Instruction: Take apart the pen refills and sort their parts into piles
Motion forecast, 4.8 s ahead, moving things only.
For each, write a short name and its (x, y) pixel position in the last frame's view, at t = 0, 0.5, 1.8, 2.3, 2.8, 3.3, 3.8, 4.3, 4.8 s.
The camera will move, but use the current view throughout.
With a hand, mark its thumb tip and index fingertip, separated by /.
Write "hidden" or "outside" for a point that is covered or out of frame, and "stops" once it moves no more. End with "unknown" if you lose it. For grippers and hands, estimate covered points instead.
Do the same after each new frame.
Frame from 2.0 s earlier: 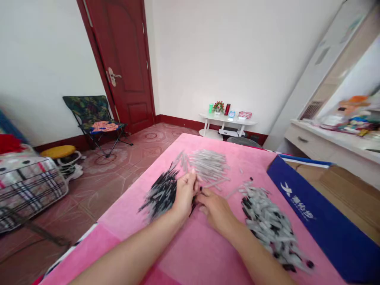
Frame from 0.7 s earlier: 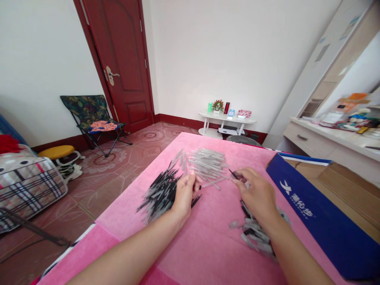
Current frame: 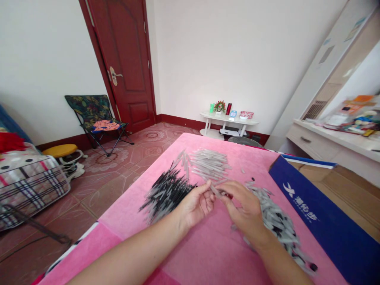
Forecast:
translucent pen barrel: (214, 189) (207, 184) (211, 190) (211, 188) (206, 182) stops
black ink refill: (226, 194) (257, 190) hidden hidden hidden hidden hidden hidden hidden
left hand: (210, 182)/(213, 185) (204, 180)/(204, 182) (212, 188)/(212, 190) (212, 187)/(212, 189) (205, 181)/(203, 185) (206, 182)/(204, 186) (208, 184)/(206, 183) stops
right hand: (224, 195)/(218, 191) (236, 189)/(236, 186) (251, 196)/(246, 197) (248, 196)/(246, 196) (230, 189)/(227, 188) (229, 191)/(226, 189) (229, 191)/(226, 191) (227, 188)/(225, 192) (229, 186)/(229, 200)

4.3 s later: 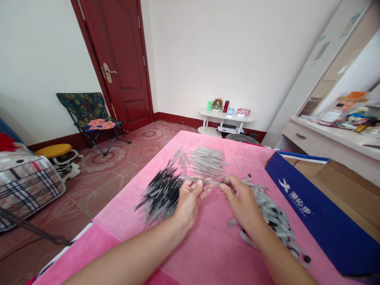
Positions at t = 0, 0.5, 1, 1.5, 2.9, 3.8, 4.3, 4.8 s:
translucent pen barrel: (202, 181) (202, 181) (201, 181) (203, 182) (217, 195) (215, 197) (215, 192) (349, 198)
clear pen cap: hidden hidden hidden hidden (241, 177) (228, 185) (225, 178) (348, 180)
left hand: (203, 181)/(201, 180) (203, 181)/(202, 180) (204, 181)/(203, 181) (206, 183)/(204, 181) (219, 195)/(222, 193) (219, 198)/(222, 204) (212, 189)/(220, 200) (213, 189)/(225, 199)
right hand: (223, 185)/(222, 189) (225, 183)/(225, 197) (221, 187)/(222, 192) (223, 182)/(221, 200) (244, 176)/(242, 174) (227, 183)/(230, 185) (225, 179)/(229, 170) (343, 186)/(344, 181)

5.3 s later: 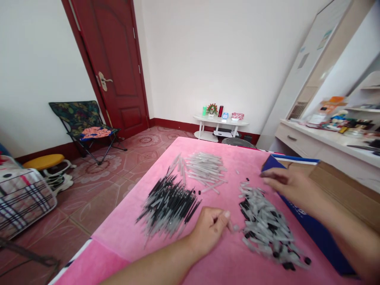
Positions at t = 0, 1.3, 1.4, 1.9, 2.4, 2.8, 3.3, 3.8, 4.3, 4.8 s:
translucent pen barrel: hidden (183, 170) (180, 165) (182, 170) (197, 179) (204, 184) (205, 185) (205, 185) (195, 176) (212, 201)
black ink refill: hidden hidden hidden (189, 225) (249, 176) (231, 181) (231, 178) (230, 179) hidden hidden
left hand: (229, 213)/(236, 233) (192, 172)/(192, 168) (188, 169)/(188, 166) (190, 172)/(191, 172) (197, 177)/(198, 178) (201, 183)/(202, 183) (203, 185)/(204, 185) (203, 185)/(202, 185) (194, 177)/(195, 176) (215, 201)/(216, 205)
right hand: (266, 181)/(262, 179) (202, 207)/(198, 209) (196, 217)/(189, 218) (196, 220)/(191, 224) (243, 181)/(244, 176) (231, 185)/(232, 179) (231, 181)/(230, 177) (233, 182)/(232, 177) (229, 183)/(228, 176) (247, 194)/(241, 194)

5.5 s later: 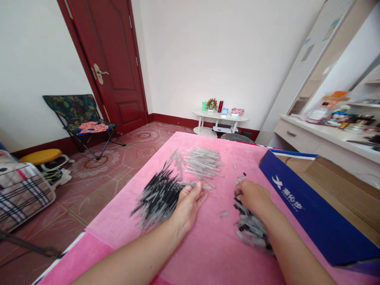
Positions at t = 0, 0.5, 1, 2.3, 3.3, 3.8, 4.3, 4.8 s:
black pen end plug: hidden (219, 184) (214, 186) (213, 186) (212, 187) (212, 188) hidden hidden
right hand: (242, 197)/(239, 197) (222, 184)/(220, 184) (216, 188)/(214, 185) (214, 188)/(216, 186) (212, 186)/(214, 189) (213, 185)/(215, 196) (212, 186)/(215, 197) (211, 188)/(215, 197)

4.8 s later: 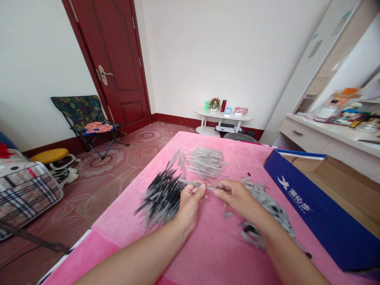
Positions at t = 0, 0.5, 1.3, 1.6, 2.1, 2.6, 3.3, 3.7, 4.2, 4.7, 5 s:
translucent pen barrel: (198, 185) (204, 185) (219, 192) (220, 193) (217, 193) (216, 194) (333, 181) hidden hidden hidden hidden
clear pen cap: (228, 214) (228, 208) (241, 180) (240, 182) (234, 185) (230, 187) (323, 166) hidden hidden hidden hidden
translucent pen barrel: hidden hidden hidden hidden hidden hidden hidden hidden (212, 182) (214, 188) (177, 162)
left hand: (205, 186)/(205, 185) (204, 184)/(211, 185) (216, 193)/(221, 199) (218, 195)/(222, 197) (215, 195)/(220, 197) (216, 195)/(219, 202) (211, 189)/(222, 196) (215, 193)/(225, 211) (221, 202)/(229, 221) (210, 188)/(217, 196) (182, 162)/(189, 163)
right hand: (215, 188)/(219, 197) (233, 209)/(230, 207) (242, 181)/(237, 178) (239, 182)/(235, 181) (234, 186)/(232, 188) (232, 187)/(229, 191) (336, 196)/(350, 205) unknown

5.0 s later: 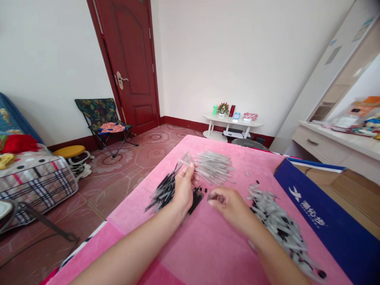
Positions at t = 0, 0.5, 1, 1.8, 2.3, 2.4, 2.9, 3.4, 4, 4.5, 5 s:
translucent pen barrel: (187, 165) (188, 166) (198, 173) (214, 185) (213, 182) (214, 187) (207, 185) stops
black ink refill: hidden (194, 216) (252, 175) (238, 184) hidden hidden hidden hidden hidden hidden hidden
left hand: (193, 165)/(198, 166) (189, 163)/(195, 164) (197, 169)/(200, 170) (212, 186)/(213, 184) (209, 182)/(210, 181) (213, 187)/(213, 187) (208, 186)/(208, 187) (209, 187)/(208, 189) (209, 187)/(209, 188) stops
right hand: (212, 201)/(209, 202) (199, 213)/(195, 214) (247, 179)/(249, 173) (235, 188)/(234, 184) (245, 186)/(244, 187) (250, 198)/(252, 200) (250, 201)/(249, 203) (231, 191)/(229, 189) (230, 191)/(228, 189) (229, 189)/(229, 188) (229, 186)/(228, 196)

